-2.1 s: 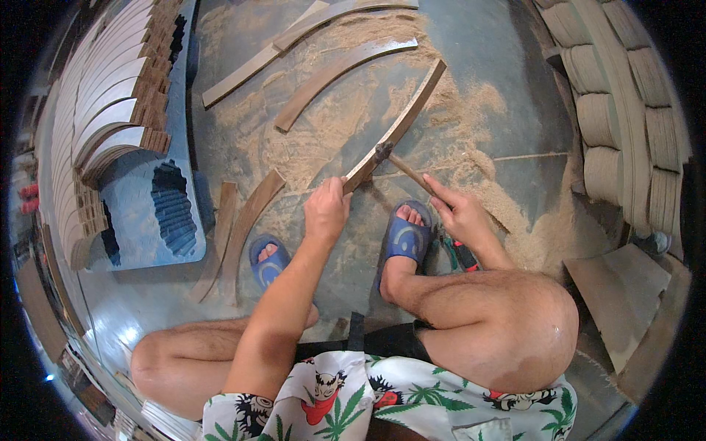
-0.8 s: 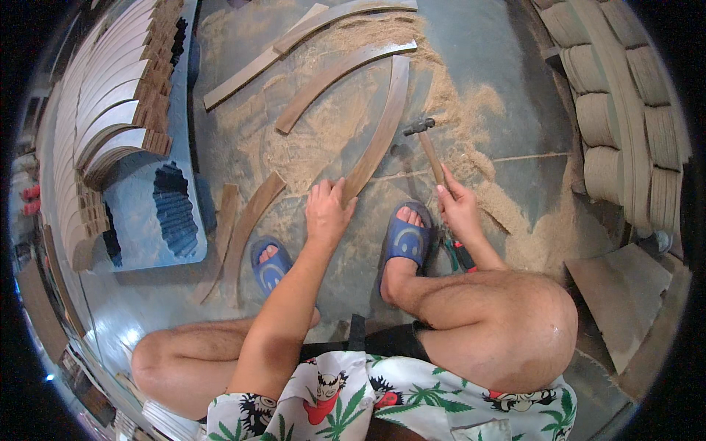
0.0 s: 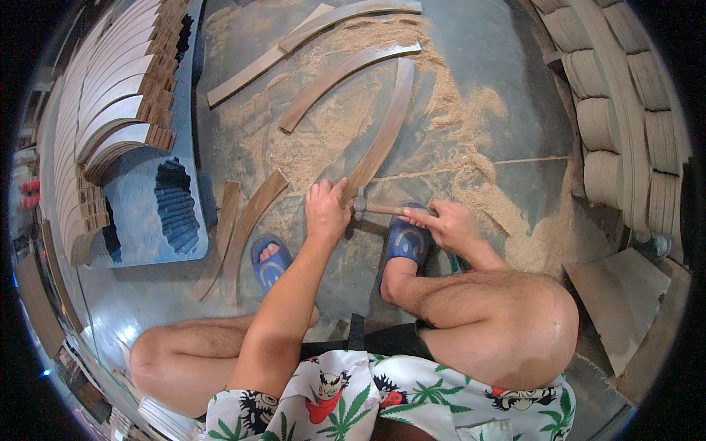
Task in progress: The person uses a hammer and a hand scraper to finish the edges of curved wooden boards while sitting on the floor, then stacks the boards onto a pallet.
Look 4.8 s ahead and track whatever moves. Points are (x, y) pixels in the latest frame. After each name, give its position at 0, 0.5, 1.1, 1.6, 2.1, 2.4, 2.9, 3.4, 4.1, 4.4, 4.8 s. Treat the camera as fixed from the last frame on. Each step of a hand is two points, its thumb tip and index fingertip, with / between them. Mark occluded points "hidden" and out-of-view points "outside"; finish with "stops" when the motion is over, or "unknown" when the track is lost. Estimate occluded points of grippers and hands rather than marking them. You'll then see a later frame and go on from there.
curved wooden board: (385, 139) (388, 140) (389, 141) (391, 143) (388, 139) (383, 151) (387, 144) (374, 178) stops
wooden-handled hammer: (392, 211) (406, 181) (406, 190) (397, 196) (464, 152) (423, 159) (402, 206) (444, 146) (436, 137) (436, 135) (397, 200)
left hand: (347, 204)/(342, 181) (354, 201)/(345, 179) (354, 202)/(344, 181) (355, 203)/(346, 180) (356, 203)/(346, 181) (354, 202)/(345, 181) (355, 203)/(346, 182) (355, 208)/(342, 183) (370, 205)/(367, 177) (370, 204)/(368, 176) (364, 210)/(352, 184)
right hand: (425, 221)/(404, 211) (449, 196)/(425, 180) (423, 211)/(418, 191) (418, 224)/(407, 202) (469, 184)/(466, 164) (435, 186)/(427, 172) (432, 209)/(420, 201) (459, 167)/(454, 151) (449, 164)/(443, 151) (448, 159)/(441, 146) (434, 215)/(412, 200)

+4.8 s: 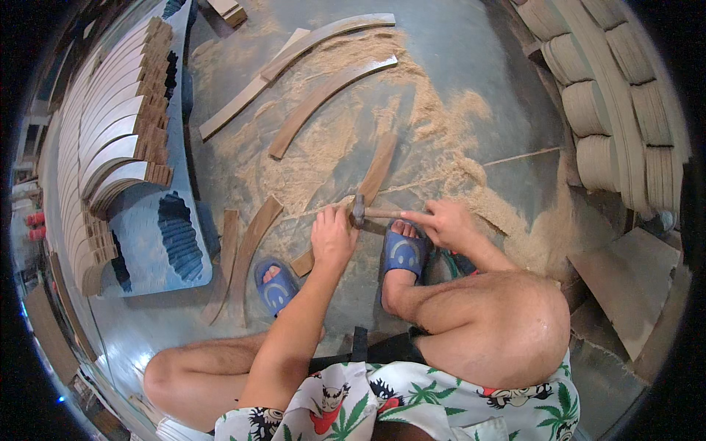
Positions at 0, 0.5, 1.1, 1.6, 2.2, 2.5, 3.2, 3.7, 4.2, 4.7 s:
curved wooden board: (366, 191) (358, 205) (356, 197) (356, 193) (355, 195) (355, 191) (345, 205) (363, 226) (378, 235) (378, 235)
wooden-handled hammer: (388, 213) (396, 178) (424, 161) (417, 158) (412, 183) (408, 176) (430, 173) stops
red and black hand scraper: (462, 263) (462, 263) (462, 263) (462, 263) (462, 263) (462, 263) (462, 263) (464, 259) (439, 215) (437, 221)
left hand: (358, 226)/(343, 202) (358, 224)/(345, 208) (353, 222)/(344, 191) (350, 219)/(348, 189) (351, 221)/(347, 191) (351, 220)/(347, 189) (348, 222)/(334, 196) (364, 240)/(357, 215) (378, 250)/(379, 223) (380, 250)/(381, 222)
right hand: (426, 224)/(403, 212) (429, 199)/(413, 176) (442, 187)/(437, 165) (429, 186)/(425, 165) (429, 200)/(422, 180) (423, 199)/(417, 179) (445, 253)/(454, 234) (456, 262)/(465, 254) (450, 220)/(443, 209) (446, 224)/(440, 215)

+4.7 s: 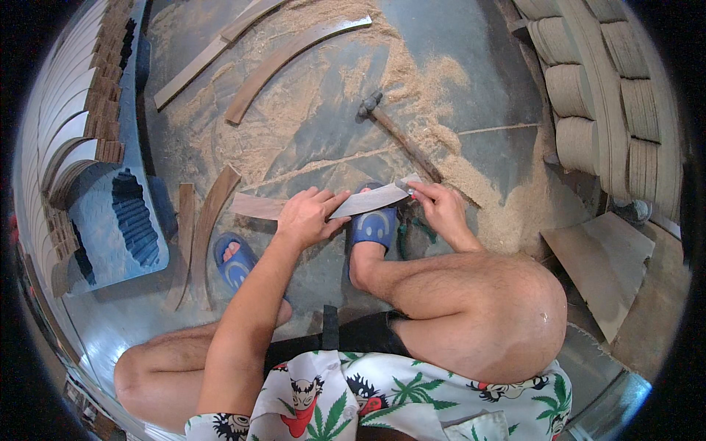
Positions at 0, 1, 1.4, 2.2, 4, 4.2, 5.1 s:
curved wooden board: (344, 205) (347, 205) (345, 205) (346, 205) (325, 156) (320, 156) (329, 167)
wooden-handled hammer: (402, 138) (402, 138) (402, 138) (402, 138) (394, 138) (390, 121) (382, 171)
red and black hand scraper: (410, 191) (418, 186) (411, 189) (407, 190) (436, 238) stops
left hand: (346, 221)/(347, 191) (347, 220)/(350, 193) (347, 220)/(350, 192) (346, 219)/(350, 192) (320, 178)/(312, 153) (319, 179)/(309, 154) (315, 189)/(328, 159)
right hand: (418, 194)/(411, 184) (420, 191)/(416, 181) (410, 190)/(412, 183) (404, 188)/(402, 185) (407, 167)/(404, 140) (407, 159)/(406, 131) (417, 190)/(404, 172)

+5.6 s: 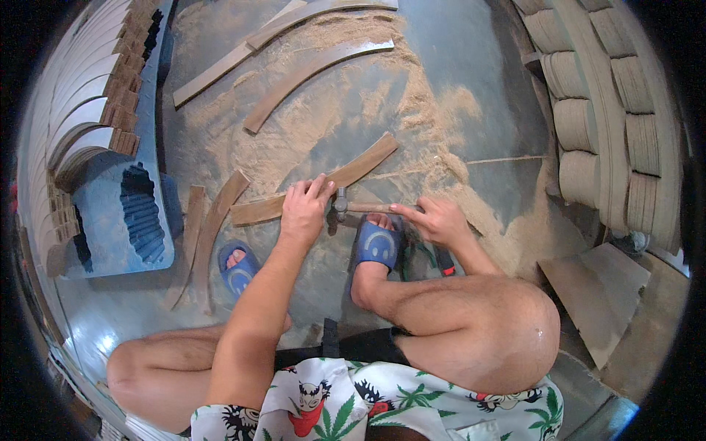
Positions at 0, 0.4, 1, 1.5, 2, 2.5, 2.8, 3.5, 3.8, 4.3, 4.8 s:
wooden-handled hammer: (373, 207) (438, 159) (407, 180) (381, 199) (367, 205) (370, 200) (438, 151) (398, 191) (376, 210) (384, 198) (388, 195)
right hand: (418, 215)/(395, 202) (458, 189)/(454, 169) (433, 199)/(429, 181) (407, 215)/(396, 206) (413, 215)/(403, 196) (412, 220)/(396, 204) (444, 175)/(440, 161) (423, 210)/(415, 191) (408, 229)/(393, 215) (414, 226)/(400, 206) (417, 221)/(401, 202)

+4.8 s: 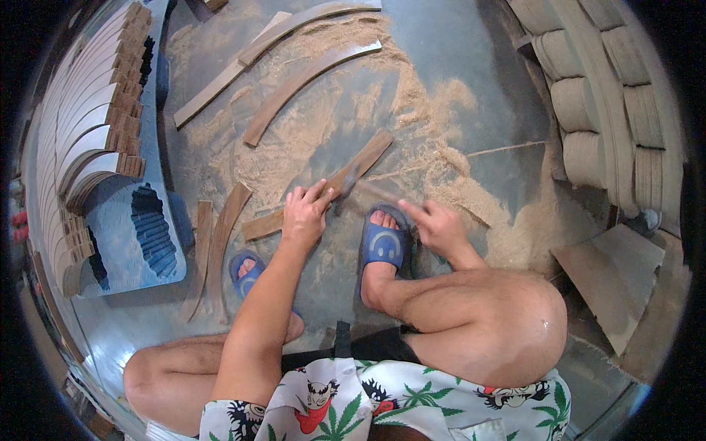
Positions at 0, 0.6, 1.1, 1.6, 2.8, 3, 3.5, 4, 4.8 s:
wooden-handled hammer: (379, 195) (415, 168) (448, 148) (439, 177) (439, 177) (439, 177) (439, 177) (439, 177) (440, 168)
red and black hand scraper: (449, 256) (449, 256) (449, 256) (449, 241) (379, 162) (381, 160) (376, 167) (408, 195) hidden
right hand: (420, 218)/(402, 200) (433, 196)/(422, 175) (456, 188)/(451, 164) (446, 246)/(454, 236) (391, 175)/(384, 161) (392, 170)/(384, 157) (390, 174)/(386, 161) (409, 202)/(410, 185) (432, 185)/(442, 169)

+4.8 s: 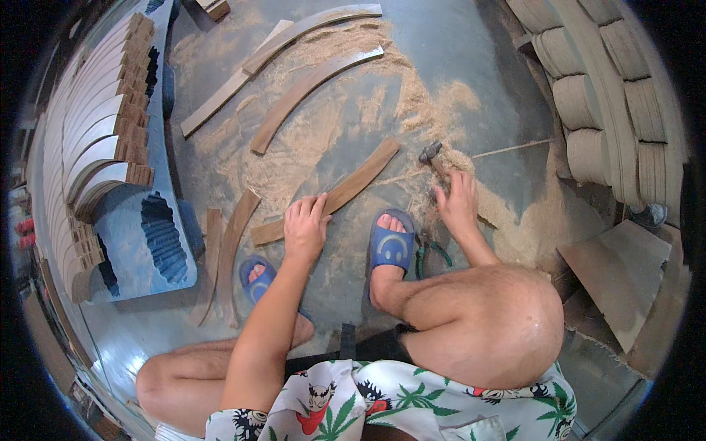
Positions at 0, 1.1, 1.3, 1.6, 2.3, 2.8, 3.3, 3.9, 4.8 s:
curved wooden board: (334, 198) (327, 187) (328, 188) (327, 190) (325, 195) (316, 226) (317, 223) (317, 215) (218, 131)
wooden-handled hammer: (443, 172) (408, 183) (392, 176) (375, 165) (373, 168) (317, 239) (295, 250) (317, 241) (390, 200)
left hand: (330, 219)/(325, 194) (323, 223)/(317, 201) (325, 221)/(321, 194) (324, 222)/(321, 195) (325, 222)/(316, 195) (321, 250)/(298, 243) (321, 249)/(301, 242) (320, 247)/(297, 239) (206, 165)/(195, 135)
right hand: (437, 187)/(447, 172) (421, 201)/(420, 191) (409, 194)/(407, 177) (404, 185)/(400, 160) (403, 181)/(398, 159) (378, 222)/(354, 209) (365, 227)/(340, 213) (371, 227)/(353, 212) (404, 204)/(402, 186)

